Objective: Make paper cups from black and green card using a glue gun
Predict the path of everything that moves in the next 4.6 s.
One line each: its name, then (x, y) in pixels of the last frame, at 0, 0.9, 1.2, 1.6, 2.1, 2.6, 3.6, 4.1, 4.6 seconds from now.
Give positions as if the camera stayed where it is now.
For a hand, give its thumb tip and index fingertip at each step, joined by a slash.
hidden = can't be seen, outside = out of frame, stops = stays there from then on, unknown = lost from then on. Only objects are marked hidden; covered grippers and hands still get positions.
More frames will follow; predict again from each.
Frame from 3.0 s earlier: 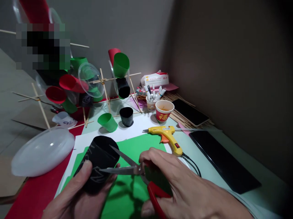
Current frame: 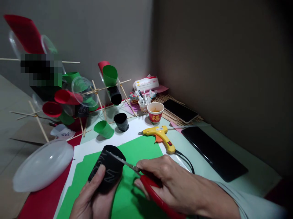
black patterned card tube: (107, 168) (97, 171) (92, 173) (100, 175) (129, 145) (129, 148) (134, 148) (136, 140) (132, 147)
red-handled scissors: (141, 173) (162, 185) (164, 190) stops
right hand: (137, 184)/(147, 189) (175, 191)/(166, 188) (150, 203)/(137, 183) (105, 180)/(119, 179) (134, 146)/(135, 150) (132, 154)/(129, 147) (150, 146)/(140, 134) (145, 142)/(142, 143) (145, 153)/(145, 153)

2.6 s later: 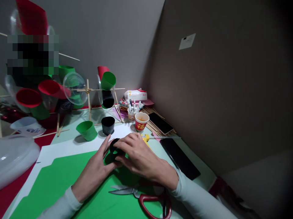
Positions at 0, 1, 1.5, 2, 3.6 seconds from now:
black patterned card tube: (114, 151) (117, 152) (125, 142) (121, 147) (86, 158)
left hand: (120, 159)/(109, 134) (122, 157)/(114, 141) (112, 151)/(105, 139) (100, 161)/(93, 158) (84, 155)/(82, 151)
right hand: (117, 156)/(115, 149) (134, 151)/(127, 138) (132, 145)/(129, 145) (132, 153)/(133, 152) (143, 150)/(147, 145)

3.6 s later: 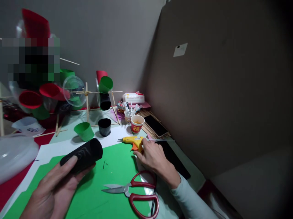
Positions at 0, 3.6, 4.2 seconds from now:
yellow glue gun: (136, 142) (131, 180) (132, 179)
right hand: (138, 152)/(142, 147) (126, 177)/(127, 178) (123, 183)/(128, 176)

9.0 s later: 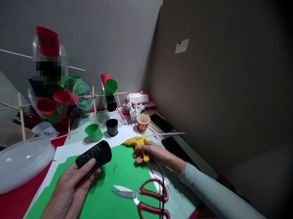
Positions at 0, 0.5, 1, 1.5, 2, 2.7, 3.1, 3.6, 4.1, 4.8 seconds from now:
black patterned card tube: (94, 157) (105, 162) (110, 163) (120, 160) (130, 147) (136, 169) (123, 169) (120, 156) (114, 151) (108, 151)
left hand: (98, 160)/(94, 152) (111, 164)/(106, 159) (115, 164)/(110, 158) (115, 162)/(110, 157) (114, 159)/(104, 153) (127, 172)/(130, 159) (114, 160)/(114, 156) (117, 160)/(118, 157) (113, 157)/(117, 153) (107, 156)/(105, 154)
right hand: (136, 145)/(137, 154) (122, 165)/(124, 156) (121, 166)/(124, 164) (132, 157)/(132, 154) (131, 157)/(130, 157) (149, 163)/(130, 151) (131, 170)/(127, 164) (121, 168)/(119, 153) (129, 159)/(125, 153) (135, 153)/(129, 152)

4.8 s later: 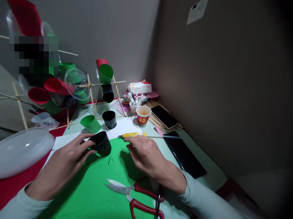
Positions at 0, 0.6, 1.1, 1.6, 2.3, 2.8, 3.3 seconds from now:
black patterned card tube: (101, 144) (95, 146) (90, 148) (87, 147) (84, 149) (100, 130) (101, 131)
right hand: (130, 148)/(124, 147) (156, 122)/(149, 121) (154, 129)/(146, 127) (138, 143)/(128, 143) (134, 144)/(126, 146) (136, 144)/(127, 144) (139, 139)/(131, 139)

